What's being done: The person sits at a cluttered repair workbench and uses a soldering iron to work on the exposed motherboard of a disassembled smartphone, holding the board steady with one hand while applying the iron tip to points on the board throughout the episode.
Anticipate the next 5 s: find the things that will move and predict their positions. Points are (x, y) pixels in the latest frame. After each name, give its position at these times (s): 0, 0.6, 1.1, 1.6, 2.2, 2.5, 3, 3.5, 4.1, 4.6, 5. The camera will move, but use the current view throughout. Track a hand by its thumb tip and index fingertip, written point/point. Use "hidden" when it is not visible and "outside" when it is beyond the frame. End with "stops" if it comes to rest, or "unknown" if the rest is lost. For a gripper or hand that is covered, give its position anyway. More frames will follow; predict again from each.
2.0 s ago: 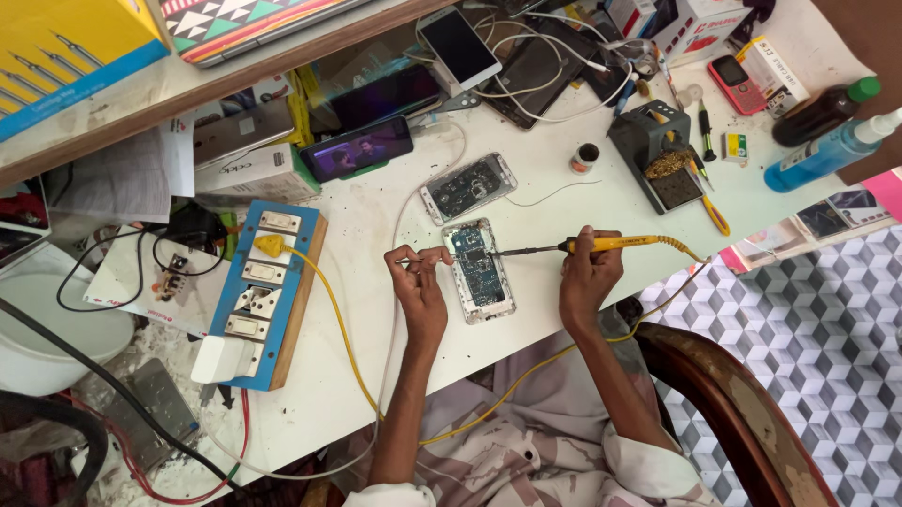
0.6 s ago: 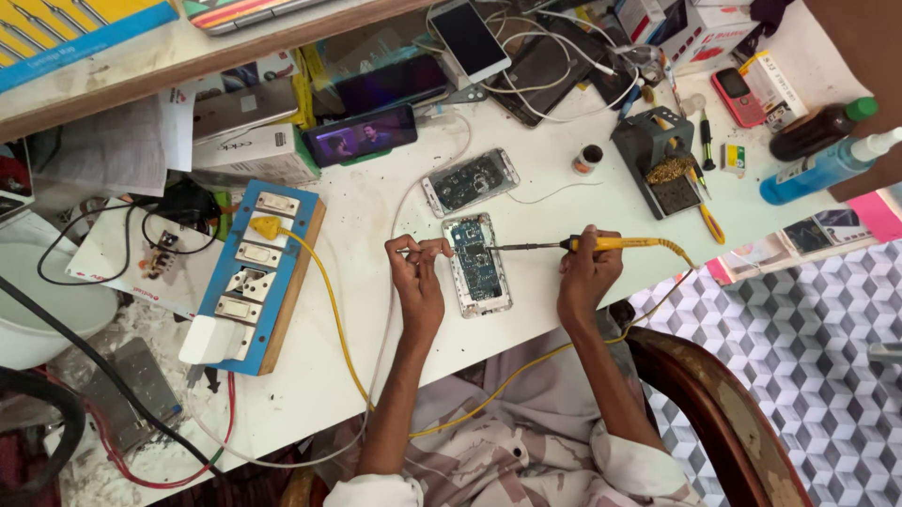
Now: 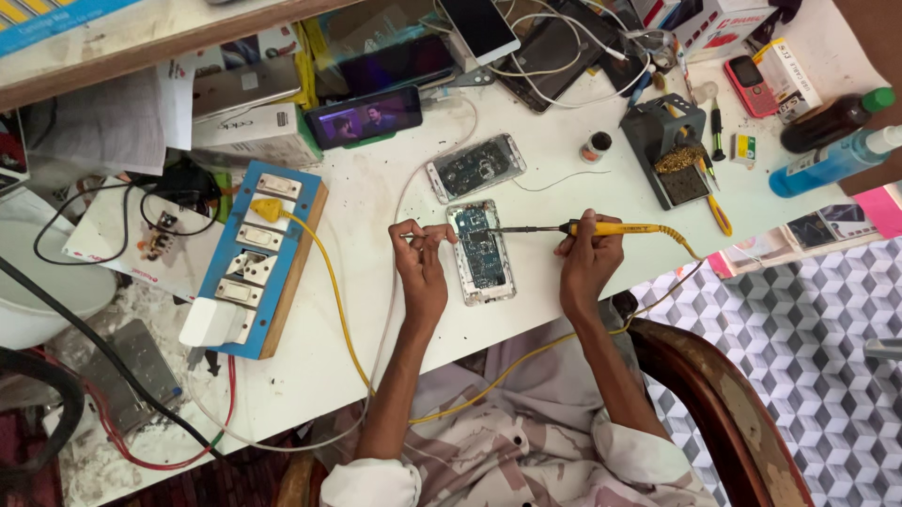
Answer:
yellow soldering iron: (589, 228) (583, 229) (583, 231) (584, 238) (581, 256) (575, 271) (568, 302) (593, 260) (582, 243) (590, 245) (579, 246)
right hand: (591, 212)/(582, 224) (585, 214)/(576, 224) (584, 214)/(576, 228) (582, 224)/(577, 236) (577, 241)/(575, 250) (568, 258)/(571, 260) (549, 293)/(562, 285) (592, 251)/(591, 254) (583, 226)/(574, 236) (594, 229)/(584, 239) (578, 230)/(571, 243)

